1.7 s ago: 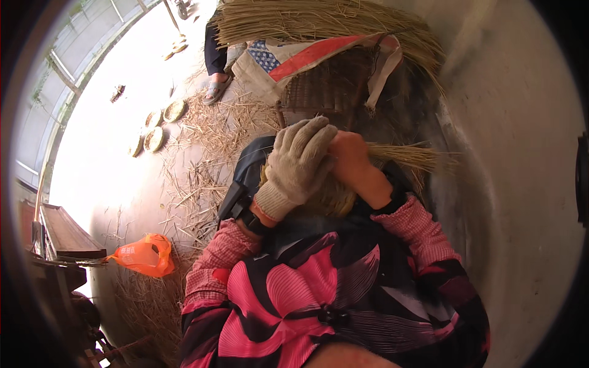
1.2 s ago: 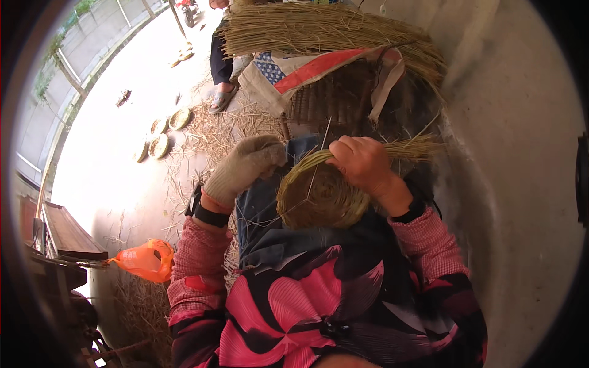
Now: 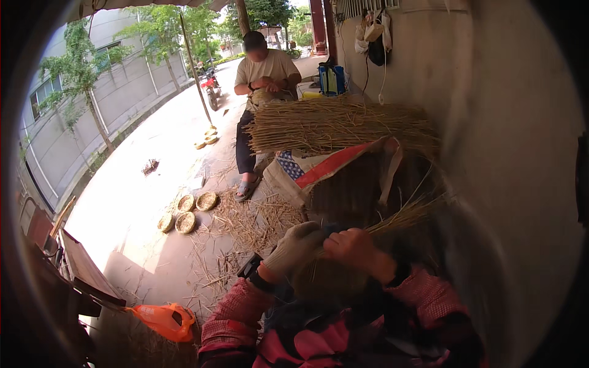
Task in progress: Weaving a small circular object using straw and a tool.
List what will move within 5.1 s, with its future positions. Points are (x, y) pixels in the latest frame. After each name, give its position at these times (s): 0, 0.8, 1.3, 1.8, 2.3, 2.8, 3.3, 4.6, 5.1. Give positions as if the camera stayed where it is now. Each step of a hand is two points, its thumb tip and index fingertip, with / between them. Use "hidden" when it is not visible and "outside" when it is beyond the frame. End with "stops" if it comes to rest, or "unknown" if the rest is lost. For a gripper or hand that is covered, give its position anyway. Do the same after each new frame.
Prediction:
small round woven straw basket in progress: (329, 276) (436, 203) (459, 187) (422, 173) (373, 231) (338, 269) stops
long metal needle with thread: hidden hidden hidden hidden hidden hidden (311, 229) hidden (307, 249)
left hand: (318, 241)/(319, 231) (227, 249)/(223, 251) (168, 270)/(169, 274) (266, 213)/(269, 196) (275, 205)/(284, 210) (287, 223)/(284, 220) (306, 246)/(307, 243) (278, 269)/(278, 263) (313, 264)/(309, 257)
right hand: (320, 255)/(333, 248) (433, 185)/(424, 182) (458, 165)/(447, 161) (413, 171)/(397, 178) (366, 204)/(363, 210) (334, 243)/(334, 235) (334, 242)/(334, 239) (334, 242)/(342, 241) (335, 242)/(343, 241)

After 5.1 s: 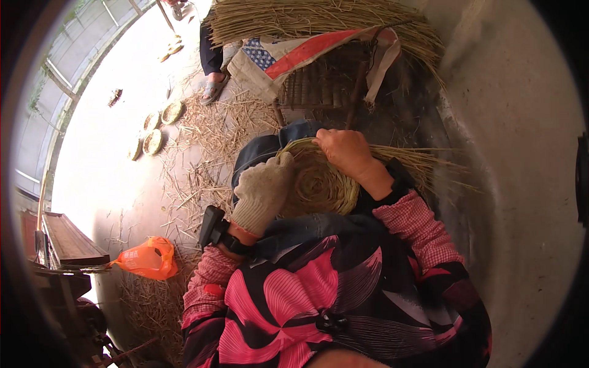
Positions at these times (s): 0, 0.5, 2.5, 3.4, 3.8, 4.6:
small round woven straw basket in progress: (315, 178) (314, 179) (319, 181) (446, 120) (402, 112) (326, 180)
long metal needle with thread: (279, 153) (280, 146) (316, 122) hidden hidden (271, 125)
left hand: (288, 171)/(282, 163) (286, 171)/(281, 164) (271, 130)/(270, 117) (176, 177)/(173, 181) (265, 128)/(259, 96) (250, 105)/(259, 116)
right hand: (314, 143)/(325, 141) (314, 142)/(325, 142) (309, 149)/(329, 142) (435, 88)/(414, 90) (399, 79)/(372, 94) (324, 143)/(326, 133)

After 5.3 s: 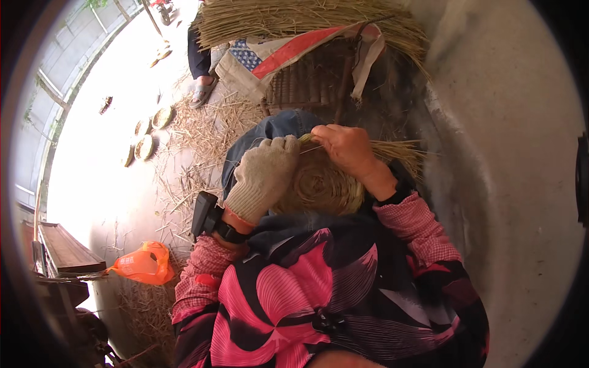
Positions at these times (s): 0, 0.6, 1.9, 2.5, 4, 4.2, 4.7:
small round woven straw basket in progress: (318, 179) (314, 178) (312, 178) (310, 169) (295, 186) (298, 182) (294, 187)
long metal needle with thread: (309, 150) (287, 142) hidden (318, 108) (290, 122) (295, 118) hidden
left hand: (290, 156)/(287, 146) (284, 158)/(279, 147) (290, 158)/(287, 154) (262, 151)/(262, 140) (278, 146)/(281, 136) (236, 123)/(228, 116) (272, 118)/(278, 114)
right hand: (314, 139)/(317, 134) (323, 144)/(332, 143) (311, 140)/(321, 139) (315, 134)/(324, 127) (290, 164)/(305, 150) (294, 159)/(308, 147) (290, 158)/(296, 153)

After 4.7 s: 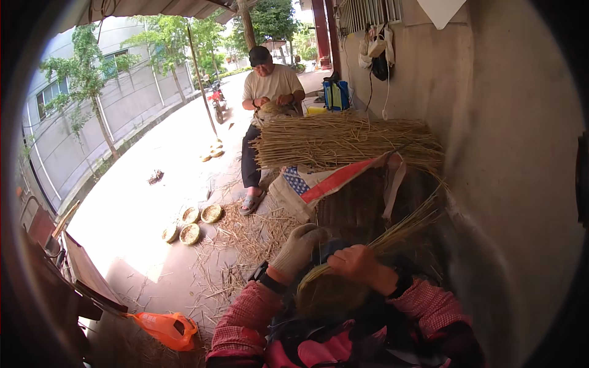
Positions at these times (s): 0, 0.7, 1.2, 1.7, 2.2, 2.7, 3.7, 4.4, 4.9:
small round woven straw basket in progress: (331, 291) (438, 214) (376, 241) (354, 261) (398, 220) (360, 261) (345, 289) (338, 286) (334, 285)
left hand: (318, 239)/(323, 236) (237, 265)/(233, 267) (273, 253)/(273, 242) (279, 236)/(291, 230) (335, 237)/(344, 226) (288, 244)/(296, 254) (326, 266)/(322, 261) (318, 278)/(315, 268) (215, 289)/(216, 292)
right hand: (330, 270)/(335, 266) (415, 214)/(423, 197) (360, 253)/(348, 238) (360, 231)/(358, 231) (375, 219)/(367, 225) (363, 230)/(368, 231) (343, 260)/(348, 258) (347, 266)/(351, 265) (340, 262)/(345, 261)

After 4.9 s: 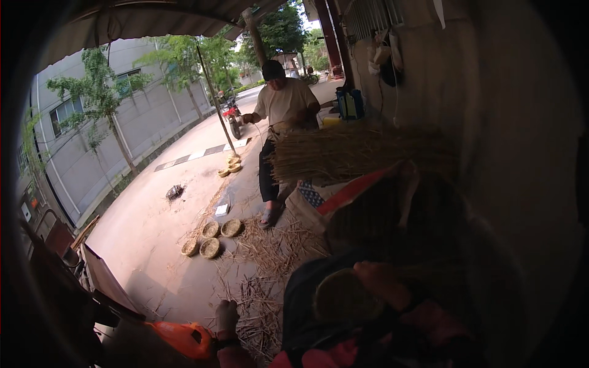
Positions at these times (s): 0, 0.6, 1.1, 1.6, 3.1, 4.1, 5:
long metal needle with thread: hidden hidden hidden hidden (322, 278) (353, 249) (341, 259)
left hand: (232, 300)/(233, 303) (289, 273)/(290, 267) (292, 279)/(292, 275) (297, 279)/(298, 276) (325, 289)/(323, 285) (319, 283)/(319, 271) (335, 308)/(339, 294)
right hand: (353, 274)/(359, 272) (349, 274)/(354, 272) (345, 275)/(349, 275) (343, 275)/(349, 274) (346, 270)/(355, 267) (351, 269)/(359, 263) (337, 275)/(350, 268)

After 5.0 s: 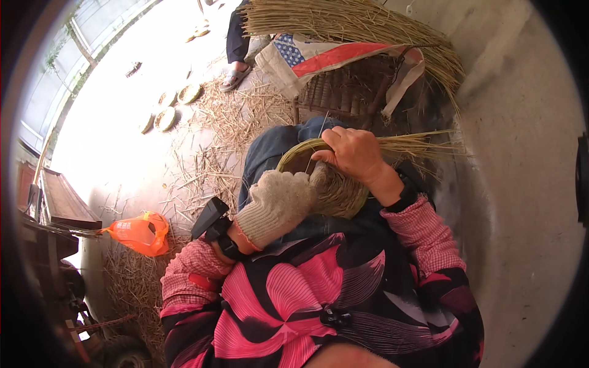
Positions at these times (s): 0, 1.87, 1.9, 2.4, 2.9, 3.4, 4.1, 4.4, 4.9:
small round woven straw basket in progress: (327, 181) (430, 122) (425, 122) (351, 160) (327, 181) (330, 183) (325, 180) (330, 172) (328, 174)
long metal needle with thread: (322, 129) hidden hidden hidden (280, 119) (308, 151) (304, 147) (302, 145) (300, 142)
left hand: (307, 194)/(314, 176) (176, 159)/(176, 157) (182, 153)/(181, 148) (257, 101)/(269, 105) (263, 113)/(270, 118) (300, 159)/(288, 159) (280, 157)/(279, 160) (185, 161)/(185, 161) (310, 166)/(308, 158)
right hand: (315, 150)/(332, 144) (440, 98)/(424, 98) (435, 96)/(419, 97) (353, 115)/(365, 120) (322, 148)/(329, 141) (329, 148)/(332, 143) (340, 147)/(349, 146) (349, 136)/(358, 138) (345, 139)/(354, 140)

